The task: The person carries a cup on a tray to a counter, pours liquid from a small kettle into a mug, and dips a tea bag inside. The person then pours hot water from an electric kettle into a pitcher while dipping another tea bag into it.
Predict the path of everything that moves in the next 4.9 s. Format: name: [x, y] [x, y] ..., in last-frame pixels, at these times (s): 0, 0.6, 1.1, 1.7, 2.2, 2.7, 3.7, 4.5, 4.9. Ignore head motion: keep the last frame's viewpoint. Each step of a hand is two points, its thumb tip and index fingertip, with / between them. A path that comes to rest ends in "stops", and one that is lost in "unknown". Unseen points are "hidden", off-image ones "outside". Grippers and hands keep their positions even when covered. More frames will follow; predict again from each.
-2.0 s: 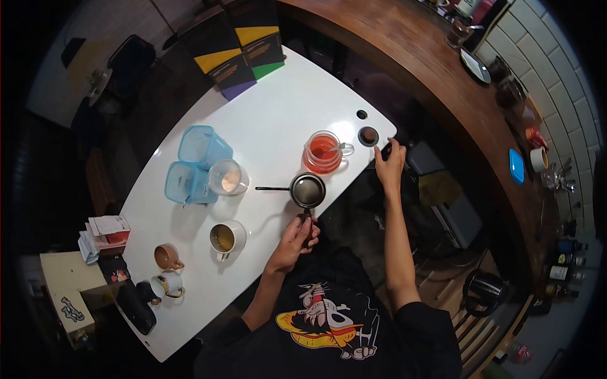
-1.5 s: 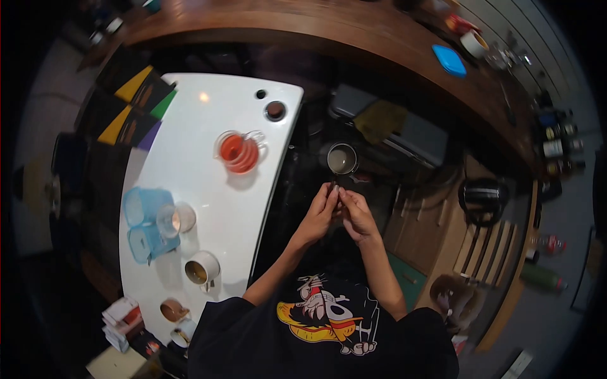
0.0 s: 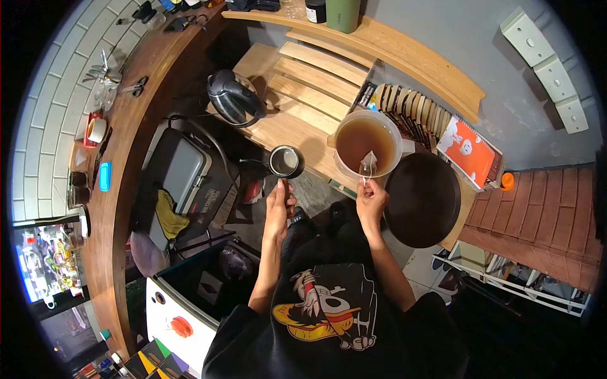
small black gooseneck kettle: [285, 162] [285, 165] [288, 170] [291, 171] [284, 171] [235, 160] [187, 142] [202, 134] [208, 133]
tea bag on a string: [369, 161] [379, 162] [372, 142] [372, 146] [379, 153] [385, 155] [385, 155] hidden hidden
black and steel electric kettle: [235, 98] [235, 98] [235, 98] [235, 98] [235, 98] [235, 98] [224, 93] [214, 120] [214, 116]
left hand: [278, 177]/[291, 186] [279, 182]/[291, 190] [284, 188]/[294, 195] [288, 188]/[298, 193] [279, 189]/[293, 196] [230, 175]/[245, 182] [180, 154]/[192, 161] [195, 145]/[206, 155] [200, 144]/[211, 154]
right hand: [359, 178]/[361, 184] [398, 135]/[388, 146] [398, 136]/[387, 148] [398, 143]/[390, 156] [402, 173]/[402, 183] [285, 159]/[283, 153] [241, 92]/[245, 94] [223, 108]/[227, 101] [218, 96]/[221, 88]

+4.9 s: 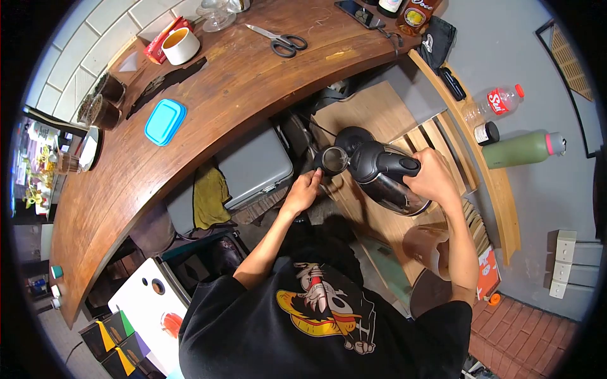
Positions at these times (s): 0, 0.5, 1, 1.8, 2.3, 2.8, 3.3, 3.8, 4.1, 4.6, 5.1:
right hand: [412, 169]/[417, 162] [413, 169]/[414, 162] [412, 167]/[416, 157] [408, 165]/[414, 152] [411, 160]/[413, 148] [409, 160]/[411, 149] [406, 164]/[410, 154] [402, 170]/[408, 159] [405, 175]/[411, 164] [407, 180]/[410, 168] [407, 198]/[410, 198]

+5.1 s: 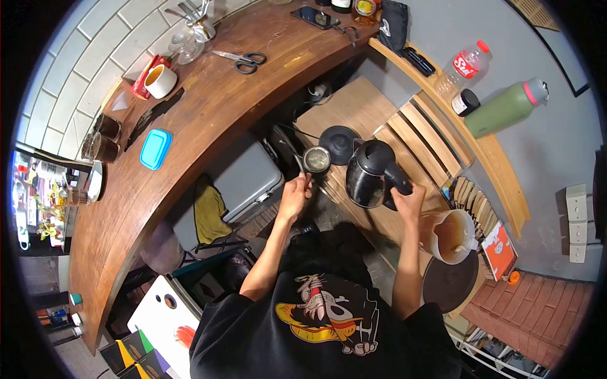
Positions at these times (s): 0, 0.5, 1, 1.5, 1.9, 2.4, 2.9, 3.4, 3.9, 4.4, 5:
small black gooseneck kettle: [317, 160] [319, 192] [314, 239] [272, 285] [227, 337] [219, 366] [218, 365] [216, 363] [215, 362] [204, 359] [197, 358]
black lid with brown knob: [170, 301] [170, 301] [170, 301] [170, 301] [170, 301] [170, 299] [180, 321] [211, 369] [210, 368] [200, 361] [193, 360]
black and steel electric kettle: [372, 173] [372, 179] [372, 176] [376, 196] stops
left hand: [303, 169]/[310, 183] [307, 206]/[319, 219] [307, 257]/[320, 263] [269, 303]/[286, 305] [231, 351]/[247, 349] [226, 377]/[236, 371] [227, 374]/[235, 369] [224, 371]/[231, 365] [223, 370]/[231, 364] [211, 367]/[218, 361] [225, 352]/[232, 344]
right hand: [393, 185]/[397, 184] [390, 197]/[394, 193] [388, 197]/[398, 193] [373, 212]/[385, 200] [217, 302]/[211, 301] [171, 303]/[161, 293] [181, 326]/[174, 316] [214, 370]/[204, 368] [214, 368]/[202, 367] [206, 353]/[198, 351] [285, 249]/[282, 244]

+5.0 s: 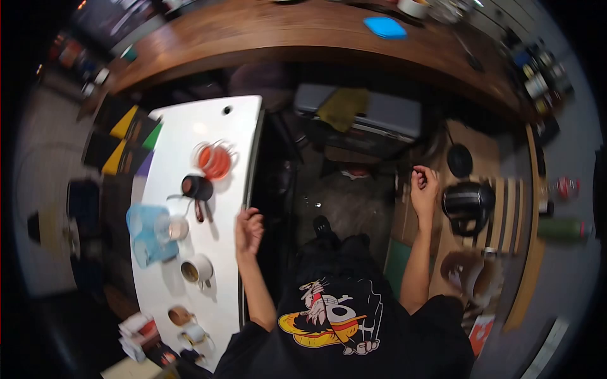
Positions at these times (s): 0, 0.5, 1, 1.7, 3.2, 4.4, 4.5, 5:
tea bag on a string: [478, 296] [478, 296] [478, 296] hidden [481, 302] [487, 270] [489, 270] [493, 271]
black and steel electric kettle: [467, 208] [467, 208] [478, 206] [472, 247] [463, 360] [506, 327] [509, 326] [514, 324]
left hand: [240, 207]/[255, 207] [420, 213]/[418, 220] [454, 223]/[452, 227] [447, 197]/[442, 204] [496, 299]/[495, 294] [508, 254]/[505, 249] [509, 255]/[507, 250] [515, 265]/[516, 262]
right hand: [414, 170]/[414, 166] [451, 240]/[458, 236] [472, 220]/[473, 221] [458, 266]/[458, 266] [444, 375]/[447, 375] [503, 338]/[502, 339] [507, 335]/[506, 336] [514, 330]/[516, 328]

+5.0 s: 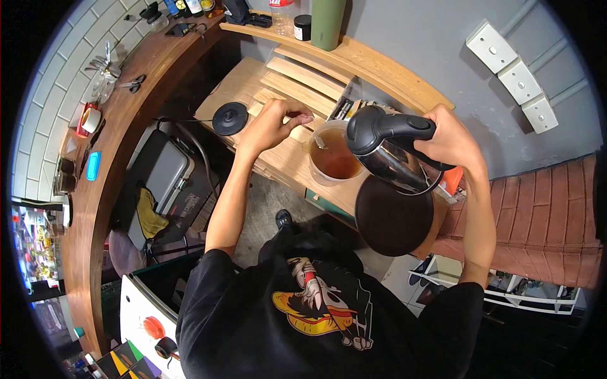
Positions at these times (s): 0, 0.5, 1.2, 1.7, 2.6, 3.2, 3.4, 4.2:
tea bag on a string: [320, 143] [319, 145] [328, 152] [334, 153] stops
black and steel electric kettle: [392, 149] [391, 143] [398, 151] [401, 153] [402, 155] stops
left hand: [308, 116]/[310, 112] [316, 122]/[317, 119] [327, 122]/[329, 119] [333, 124]/[336, 119] [334, 127]/[338, 123] stops
right hand: [422, 139]/[423, 132] [423, 130]/[433, 130] [429, 144]/[429, 138] [432, 146]/[432, 141] [432, 147]/[439, 144] stops

